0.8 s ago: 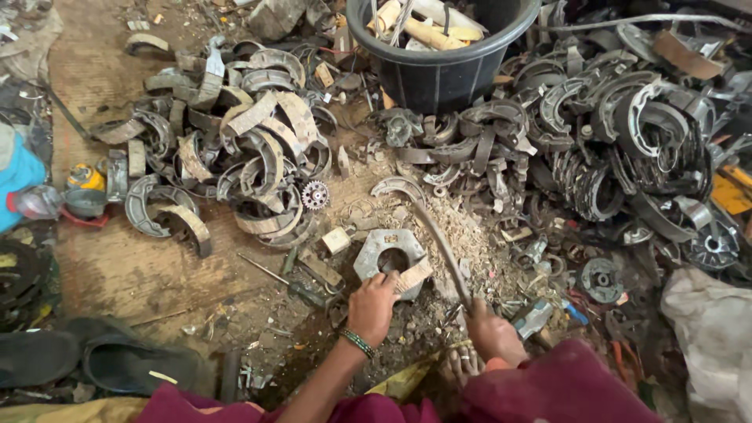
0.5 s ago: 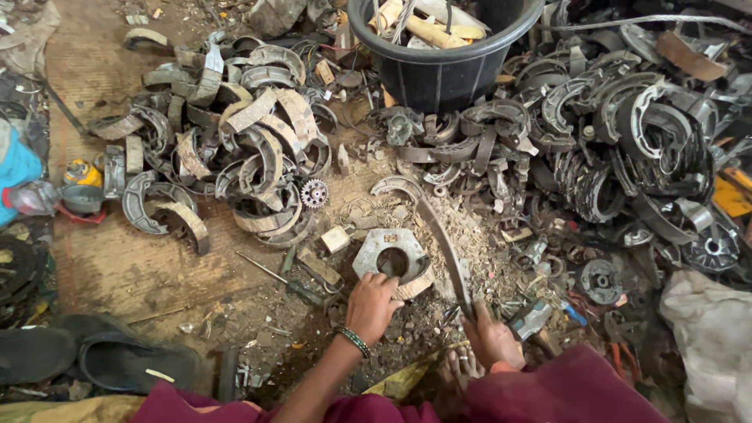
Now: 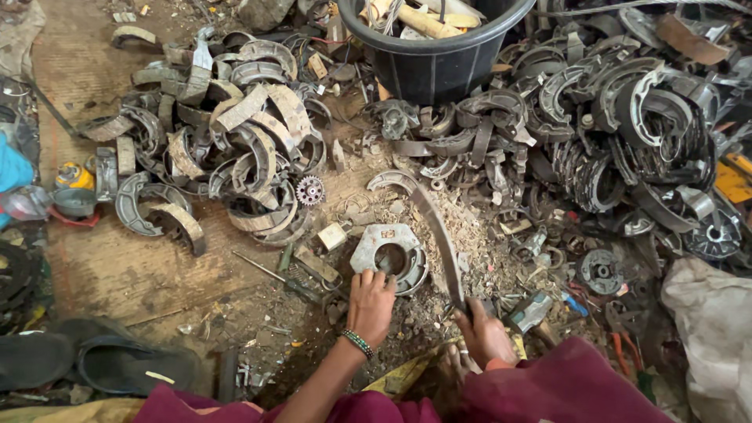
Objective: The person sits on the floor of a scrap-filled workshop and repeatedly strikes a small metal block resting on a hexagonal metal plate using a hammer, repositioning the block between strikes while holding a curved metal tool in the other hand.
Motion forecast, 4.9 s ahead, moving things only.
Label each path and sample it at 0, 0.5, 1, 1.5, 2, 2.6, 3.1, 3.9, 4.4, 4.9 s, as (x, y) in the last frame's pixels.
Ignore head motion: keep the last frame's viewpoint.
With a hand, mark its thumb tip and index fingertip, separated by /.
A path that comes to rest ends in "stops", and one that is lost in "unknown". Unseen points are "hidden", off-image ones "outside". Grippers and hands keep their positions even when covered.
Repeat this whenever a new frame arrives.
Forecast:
long curved metal blade: (448, 250) (437, 245) (434, 244) (434, 242) (439, 241) (471, 229) (455, 248) (447, 249) (455, 256) (436, 263)
left hand: (390, 292)/(392, 278) (401, 299)/(395, 289) (402, 296)/(397, 285) (403, 300)/(400, 294) (406, 300)/(402, 294) (404, 300)/(402, 297) (411, 294)/(402, 290) (383, 285)/(389, 258) (383, 283)/(387, 260) (386, 285)/(392, 263)
right hand: (455, 307)/(465, 294) (445, 302)/(457, 290) (446, 301)/(459, 291) (445, 296)/(457, 290) (452, 296)/(465, 290) (454, 285)/(466, 284) (452, 300)/(467, 291) (461, 312)/(469, 299) (468, 303)/(480, 296) (463, 306)/(475, 294)

